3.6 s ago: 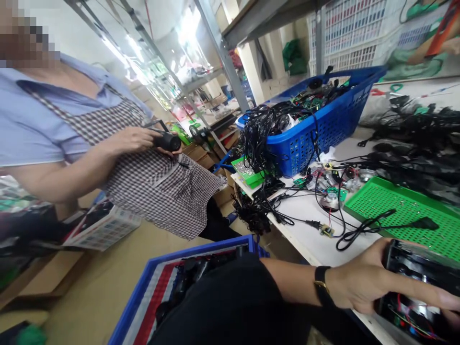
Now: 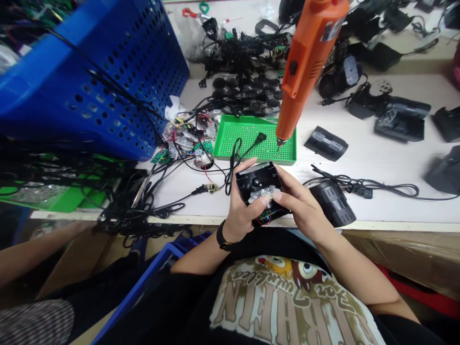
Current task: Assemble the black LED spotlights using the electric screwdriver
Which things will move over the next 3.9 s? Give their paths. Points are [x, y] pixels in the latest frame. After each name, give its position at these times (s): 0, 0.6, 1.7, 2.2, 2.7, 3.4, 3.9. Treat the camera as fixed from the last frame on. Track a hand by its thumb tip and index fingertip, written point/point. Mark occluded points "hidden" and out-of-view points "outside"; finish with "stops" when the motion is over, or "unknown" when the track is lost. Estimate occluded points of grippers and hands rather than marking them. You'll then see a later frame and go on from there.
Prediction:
black spotlight body with wiring and cord: [262, 193] [264, 189] [256, 181] [242, 171] [244, 171] [249, 176] [249, 175]
left hand: [270, 196]/[254, 162] [247, 170]/[255, 159] [236, 158]/[258, 157] [215, 147]/[248, 142] [218, 146]/[240, 144] [253, 187]/[239, 146] [256, 188]/[242, 149]
right hand: [272, 191]/[265, 162] [275, 177]/[264, 159] [311, 178]/[305, 160] [338, 167]/[334, 164] [330, 191]/[336, 155] [280, 183]/[275, 178] [280, 180]/[279, 181]

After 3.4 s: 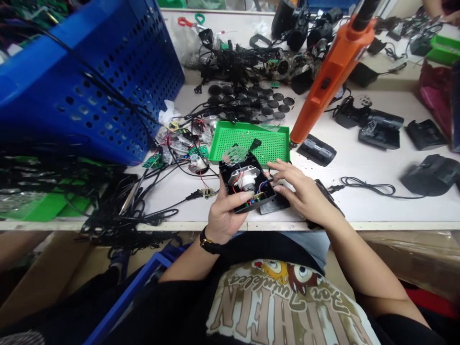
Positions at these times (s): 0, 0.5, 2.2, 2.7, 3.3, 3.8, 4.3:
black spotlight body with wiring and cord: [247, 181] [246, 180] [234, 183] [235, 183] [235, 180] [237, 179] [247, 172]
right hand: [276, 188]/[271, 183] [276, 184]/[275, 186] [271, 197]/[262, 196] [272, 194]/[265, 193] [275, 199]/[259, 191] [274, 200]/[261, 195] [278, 198]/[267, 187]

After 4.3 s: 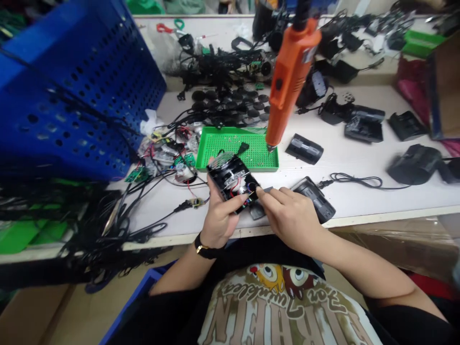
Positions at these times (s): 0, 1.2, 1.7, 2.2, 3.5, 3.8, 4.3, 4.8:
black spotlight body with wiring and cord: [233, 179] [244, 183] [240, 188] [239, 188] [239, 184] [240, 185] [234, 181] [258, 202]
black spotlight cover shell: [316, 199] [308, 200] [307, 192] [305, 177] [247, 180] [244, 181] [237, 177] [259, 207]
left hand: [250, 195]/[215, 157] [211, 167]/[238, 159] [199, 176]/[226, 157] [199, 179]/[220, 156] [225, 174]/[227, 159] [257, 184]/[231, 156] [231, 169]/[235, 162] [277, 220]/[251, 177]
right hand: [266, 202]/[256, 192] [305, 212]/[318, 186] unknown

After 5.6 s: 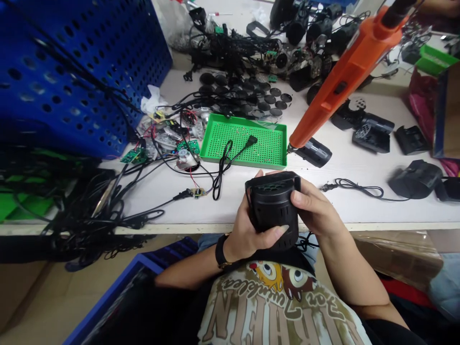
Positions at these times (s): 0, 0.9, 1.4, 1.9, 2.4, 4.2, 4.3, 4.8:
black spotlight body with wiring and cord: [273, 206] [250, 175] [246, 187] [272, 187] [301, 199] outside outside [445, 151]
black spotlight cover shell: [275, 214] [253, 173] [251, 185] [274, 191] [303, 210] outside outside [447, 153]
left hand: [287, 229]/[268, 175] [249, 165]/[251, 161] [245, 192]/[257, 161] [286, 208]/[271, 153] [297, 241]/[281, 187] unknown
right hand: [287, 194]/[271, 181] [274, 192]/[277, 167] [259, 216]/[261, 189] [289, 221]/[293, 166] [313, 230]/[309, 162] outside/[417, 193] unknown

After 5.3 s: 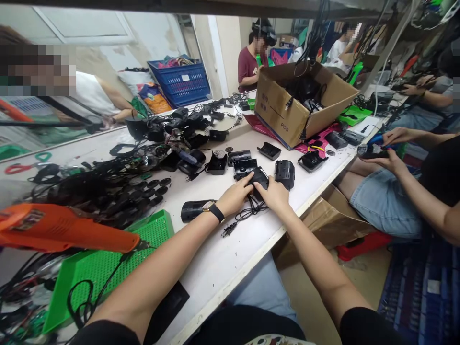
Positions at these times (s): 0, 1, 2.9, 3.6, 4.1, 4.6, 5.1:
black spotlight body with wiring and cord: [259, 182] [282, 187] [277, 194] stops
black spotlight cover shell: [261, 180] [282, 184] [277, 192] stops
black housing half with lens disc: [216, 163] [216, 163] [216, 163] [219, 172] outside outside outside
left hand: [244, 194]/[251, 194] [269, 209]/[278, 199] unknown
right hand: [256, 183]/[267, 178] [287, 187]/[287, 176] [275, 179]/[277, 179] [222, 184]/[224, 179] outside outside/[1, 318] outside

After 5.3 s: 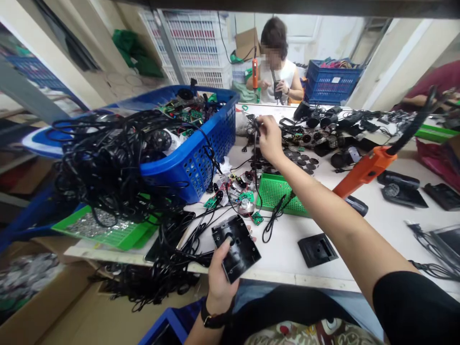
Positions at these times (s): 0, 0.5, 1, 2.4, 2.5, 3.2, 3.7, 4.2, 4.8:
black housing half with lens disc: [236, 247] [233, 243] [234, 226] [250, 240] [248, 237] [239, 241] [236, 239] [237, 244] [245, 221]
black power cord with circuit board: [256, 129] [362, 233] [391, 220] [332, 208] [308, 186] [272, 194] [282, 190] hidden hidden
black power cord with circuit board: [275, 217] [275, 217] [275, 217] [275, 217] [275, 217] [275, 217] [272, 239] [280, 228] [278, 256]
left hand: [228, 239]/[238, 234] [221, 231]/[236, 225] [226, 218]/[239, 211] [248, 230]/[254, 227] [246, 228]/[252, 224] [233, 233]/[240, 226] [228, 231]/[238, 220] [229, 238]/[239, 221] [240, 209]/[252, 207]
right hand: [261, 130]/[252, 124] [357, 225]/[350, 210] [372, 221]/[380, 222] [330, 218]/[335, 224] [316, 195]/[312, 187] [273, 205]/[271, 191] [282, 234]/[273, 234] [292, 217]/[292, 217] [272, 226]/[265, 226]

